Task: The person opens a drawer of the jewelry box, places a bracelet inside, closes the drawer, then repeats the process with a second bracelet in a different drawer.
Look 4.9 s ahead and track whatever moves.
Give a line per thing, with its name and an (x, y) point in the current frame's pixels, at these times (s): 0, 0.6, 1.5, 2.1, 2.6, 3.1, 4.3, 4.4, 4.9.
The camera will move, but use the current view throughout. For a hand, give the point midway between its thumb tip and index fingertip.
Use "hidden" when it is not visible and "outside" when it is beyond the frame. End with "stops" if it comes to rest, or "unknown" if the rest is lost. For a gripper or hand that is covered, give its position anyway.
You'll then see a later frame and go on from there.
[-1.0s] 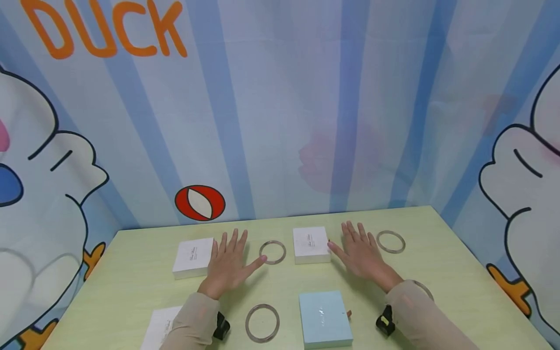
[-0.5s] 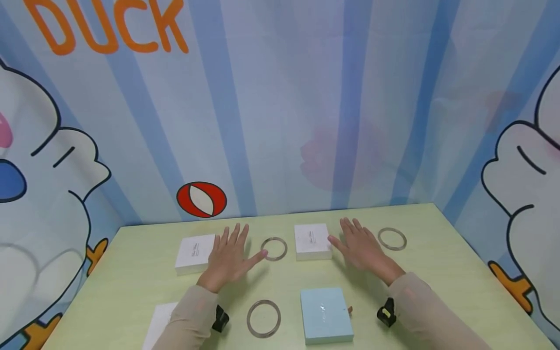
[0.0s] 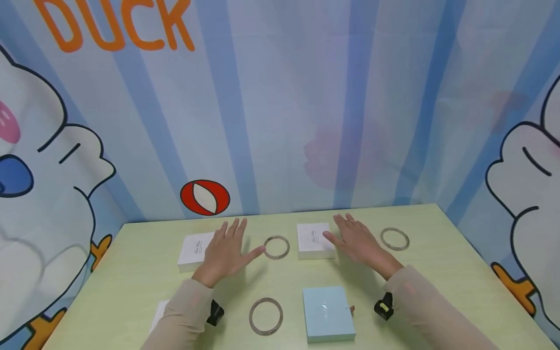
white jewelry box with sliding drawer: (160, 313) (160, 313) (160, 313) (160, 313) (160, 313) (160, 313) (160, 313) (160, 313) (188, 319)
left hand: (256, 228) (251, 231) (239, 240) (228, 250) (215, 265) (208, 278) (207, 305) (207, 307) (207, 310)
right hand: (326, 220) (312, 219) (289, 235) (274, 248) (259, 266) (243, 285) (224, 306) (223, 308) (217, 312)

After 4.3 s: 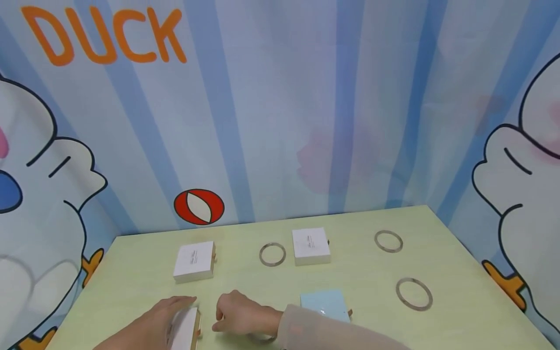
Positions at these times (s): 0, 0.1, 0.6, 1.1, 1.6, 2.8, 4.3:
right hand: (221, 316) (220, 317) (214, 322) (211, 325) (208, 326) (204, 327) (209, 325)

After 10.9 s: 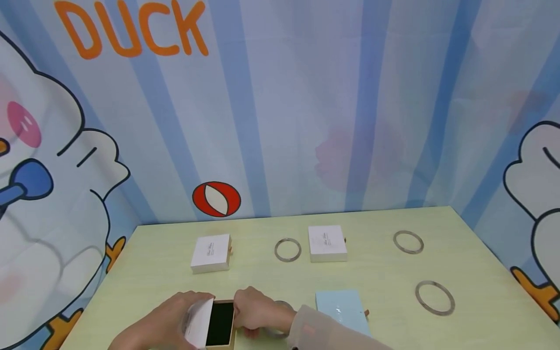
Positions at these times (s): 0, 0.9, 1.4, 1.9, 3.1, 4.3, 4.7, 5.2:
right hand: (245, 314) (247, 313) (250, 312) (251, 312) (253, 313) stops

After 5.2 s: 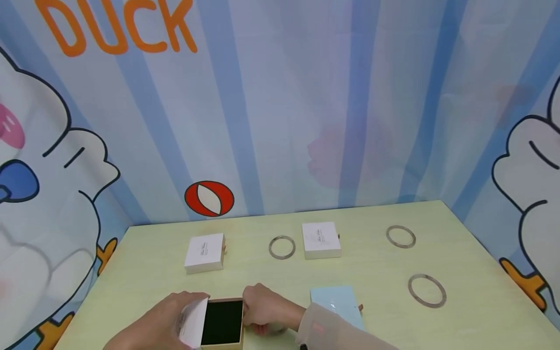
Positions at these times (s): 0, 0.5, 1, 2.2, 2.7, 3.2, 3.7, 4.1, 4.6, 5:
gray bangle bracelet: (273, 321) (273, 321) (273, 321) (273, 321) (271, 318) (271, 317) (267, 310) (263, 306) (260, 302) (255, 302)
right hand: (252, 312) (254, 305) (254, 300) (264, 312) (268, 312) (268, 311) (264, 304) (260, 299) (257, 297) (251, 297)

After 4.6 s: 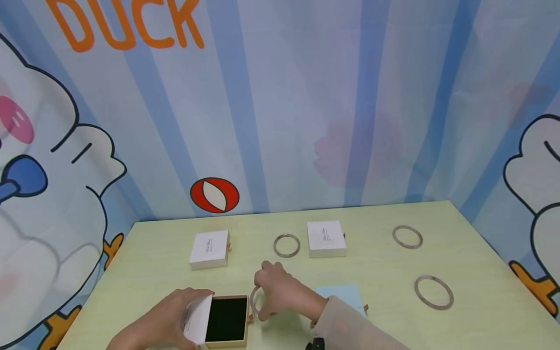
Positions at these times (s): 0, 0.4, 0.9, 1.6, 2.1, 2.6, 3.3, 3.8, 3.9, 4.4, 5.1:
white jewelry box with sliding drawer: (215, 320) (215, 321) (216, 320) (214, 321) (210, 320) (207, 320) stops
gray bangle bracelet: (264, 300) (259, 300) (252, 302) (237, 312) (230, 318) (227, 321) (223, 321) stops
right hand: (261, 295) (255, 295) (248, 296) (237, 306) (233, 314) (227, 317) stops

